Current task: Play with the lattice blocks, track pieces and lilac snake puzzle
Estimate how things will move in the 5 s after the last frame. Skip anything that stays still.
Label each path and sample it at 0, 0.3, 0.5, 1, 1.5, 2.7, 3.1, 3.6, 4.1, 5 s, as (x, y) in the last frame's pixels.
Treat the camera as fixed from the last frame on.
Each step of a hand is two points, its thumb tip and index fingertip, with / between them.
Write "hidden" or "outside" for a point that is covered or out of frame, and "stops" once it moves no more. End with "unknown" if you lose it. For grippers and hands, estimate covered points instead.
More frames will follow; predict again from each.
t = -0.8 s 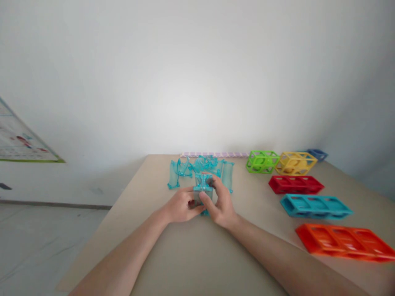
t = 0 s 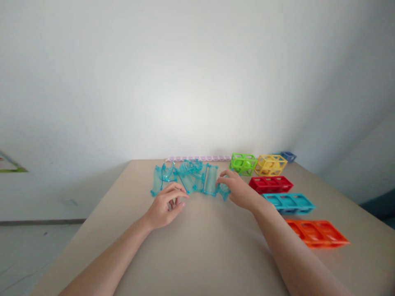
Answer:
clear teal straight track tube: (225, 188) (231, 195) (231, 195) (232, 192) (232, 192) (222, 189) (224, 181) (224, 179) stops
yellow lattice block: (270, 165) (270, 165) (270, 165) (269, 167) (276, 166) stops
right hand: (236, 192)/(216, 187) (238, 192)/(222, 188) (223, 186)/(224, 177) (258, 162)/(251, 152) (259, 165)/(246, 150) (214, 182)/(217, 179) (221, 177)/(221, 173) (225, 179)/(215, 166) (238, 161)/(239, 151) (266, 189)/(265, 177)

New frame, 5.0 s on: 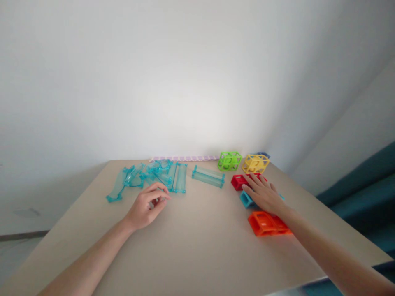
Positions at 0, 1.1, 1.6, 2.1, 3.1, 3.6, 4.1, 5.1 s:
clear teal straight track tube: (209, 177) (206, 171) stops
clear teal curved track piece: hidden hidden (117, 186) (117, 186) (124, 177) (117, 171) (153, 178) (167, 201)
clear teal curved track piece: hidden hidden hidden hidden (130, 170) (104, 160) (137, 165) (153, 216)
left hand: (166, 200)/(170, 202) (167, 199)/(171, 202) (166, 197)/(171, 200) (155, 188)/(161, 184) (123, 176)/(121, 178) (103, 170)/(113, 173) (141, 185)/(138, 188) (145, 194)/(153, 180)
right hand: (245, 186)/(244, 175) (201, 176)/(204, 170) (196, 175)/(195, 169) (173, 193)/(172, 181) (174, 192)/(171, 180) (174, 193)/(171, 180) (174, 187)/(170, 178) (167, 195)/(169, 185)

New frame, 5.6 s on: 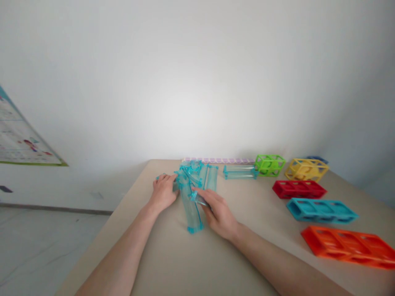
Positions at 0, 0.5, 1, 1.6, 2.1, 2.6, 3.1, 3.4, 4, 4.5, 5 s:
clear teal curved track piece: (202, 204) (195, 204) (202, 204) (205, 208) (203, 208) (204, 206) (217, 192) (246, 195) (258, 186) (263, 192) (270, 197)
clear teal curved track piece: (192, 210) (160, 177) (160, 188) (197, 203) (198, 206) (198, 200) (214, 190) (243, 194) (255, 187) (261, 193) (268, 199)
left hand: (176, 189)/(179, 176) (163, 170)/(161, 173) (161, 166)/(164, 176) (198, 191)/(198, 179) (198, 192)/(199, 187) (192, 190)/(192, 188) (201, 199)/(204, 192) (198, 196)/(202, 189) (196, 194)/(201, 192) (195, 193)/(199, 192) (199, 199)/(205, 185)
right hand: (202, 203)/(193, 192) (194, 209)/(186, 200) (201, 193)/(198, 198) (205, 188)/(206, 202) (204, 188)/(206, 199) (202, 192)/(202, 199) (223, 199)/(215, 185) (252, 191)/(242, 184) (261, 187)/(257, 186) (257, 184)/(252, 185) (226, 186)/(222, 176)

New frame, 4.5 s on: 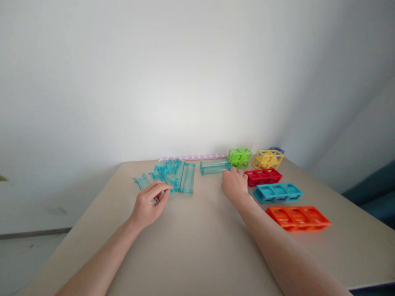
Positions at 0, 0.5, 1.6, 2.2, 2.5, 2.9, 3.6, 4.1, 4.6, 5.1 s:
clear teal straight track piece: (187, 178) (187, 178) (183, 185) (186, 180) (185, 177) (186, 178) (180, 184) (179, 189) stops
clear teal straight track piece: (143, 183) (143, 183) (143, 183) (143, 183) (143, 183) (143, 183) (143, 183) (143, 183) (127, 179) (116, 180)
clear teal straight track piece: (157, 177) hidden (169, 182) (165, 177) (161, 174) (155, 170) (120, 169) (117, 169) (140, 174) (115, 165)
left hand: (168, 193)/(172, 191) (173, 199)/(179, 183) (172, 193)/(176, 183) (167, 190)/(164, 184) (156, 179)/(159, 178) (149, 177)/(156, 174) (129, 182)/(123, 180) (122, 183)/(123, 181) (139, 188)/(137, 183) (133, 180)/(126, 181)
right hand: (228, 176)/(225, 177) (201, 181)/(197, 172) (185, 207)/(176, 203) (193, 192)/(188, 180) (191, 185)/(188, 175) (192, 183)/(188, 177) (187, 186)/(186, 178) (185, 190)/(182, 184) stops

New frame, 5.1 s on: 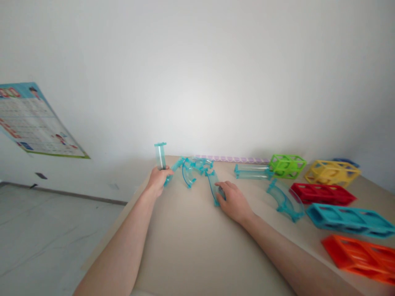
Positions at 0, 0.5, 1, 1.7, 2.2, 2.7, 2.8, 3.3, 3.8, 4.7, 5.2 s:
clear teal curved track piece: (286, 201) (286, 201) (286, 201) (286, 201) (286, 201) (286, 201) (286, 201) (286, 201) (286, 201) (270, 187) (259, 178)
clear teal curved track piece: (283, 202) (283, 202) (283, 202) (283, 202) (283, 202) (283, 202) (283, 202) (283, 202) (283, 202) (268, 189) (257, 179)
clear teal straight track piece: (215, 188) (202, 189) (202, 190) (221, 191) (217, 193) (220, 195) (220, 195) (222, 191) (223, 191) (241, 202) (241, 202)
clear teal straight track piece: (173, 171) (175, 173) (174, 163) (203, 182) (211, 190) (209, 191) (208, 192) (213, 188) (218, 188) (240, 198) (240, 198)
clear teal straight track piece: (162, 158) (157, 158) (144, 156) (179, 172) stops
left hand: (174, 173)/(168, 173) (170, 171)/(166, 170) (167, 168)/(163, 168) (202, 181)/(211, 194) (214, 194)/(220, 201) (213, 188)/(213, 206) (213, 188)/(215, 205) (219, 213)/(218, 198) (218, 216)/(221, 196) (212, 201)/(214, 194) (216, 199)/(212, 176)
right hand: (220, 192)/(216, 185) (210, 190)/(199, 182) (207, 186)/(203, 182) (221, 185)/(218, 186) (215, 189)/(217, 196) (217, 188)/(220, 195) (215, 188)/(219, 196) (222, 183)/(222, 191) (226, 182)/(226, 187) (252, 181)/(252, 174) (250, 176)/(247, 166)

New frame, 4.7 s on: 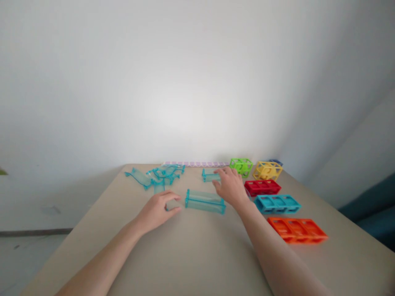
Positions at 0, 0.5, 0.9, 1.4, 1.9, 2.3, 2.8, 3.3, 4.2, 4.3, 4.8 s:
clear teal curved track piece: (225, 185) (218, 180) (176, 213) (170, 210) (177, 217) (184, 216) (189, 196) (208, 201) (203, 209) (205, 211) (230, 206)
clear teal curved track piece: (223, 187) (216, 181) (172, 212) (166, 209) (173, 215) (178, 213) (165, 202) (164, 204) (161, 206) stops
clear teal straight track piece: (206, 204) (206, 204) (208, 203) (224, 189) stops
clear teal straight track piece: (206, 200) (206, 200) (208, 199) (224, 186) stops
left hand: (180, 208)/(182, 201) (182, 205)/(180, 182) (178, 194)/(177, 188) (173, 192)/(171, 187) (178, 199)/(179, 192) (180, 200)/(177, 194) (177, 198)/(175, 186) (173, 196)/(176, 194) (165, 193)/(168, 192) stops
right hand: (215, 183)/(215, 177) (212, 179)/(210, 170) (190, 191)/(187, 183) (208, 187)/(207, 184) (207, 187)/(205, 182) (198, 183)/(198, 180) (191, 198)/(191, 188) (201, 212)/(197, 200) (199, 203)/(203, 203) (206, 206)/(205, 206) (232, 196)/(225, 195)

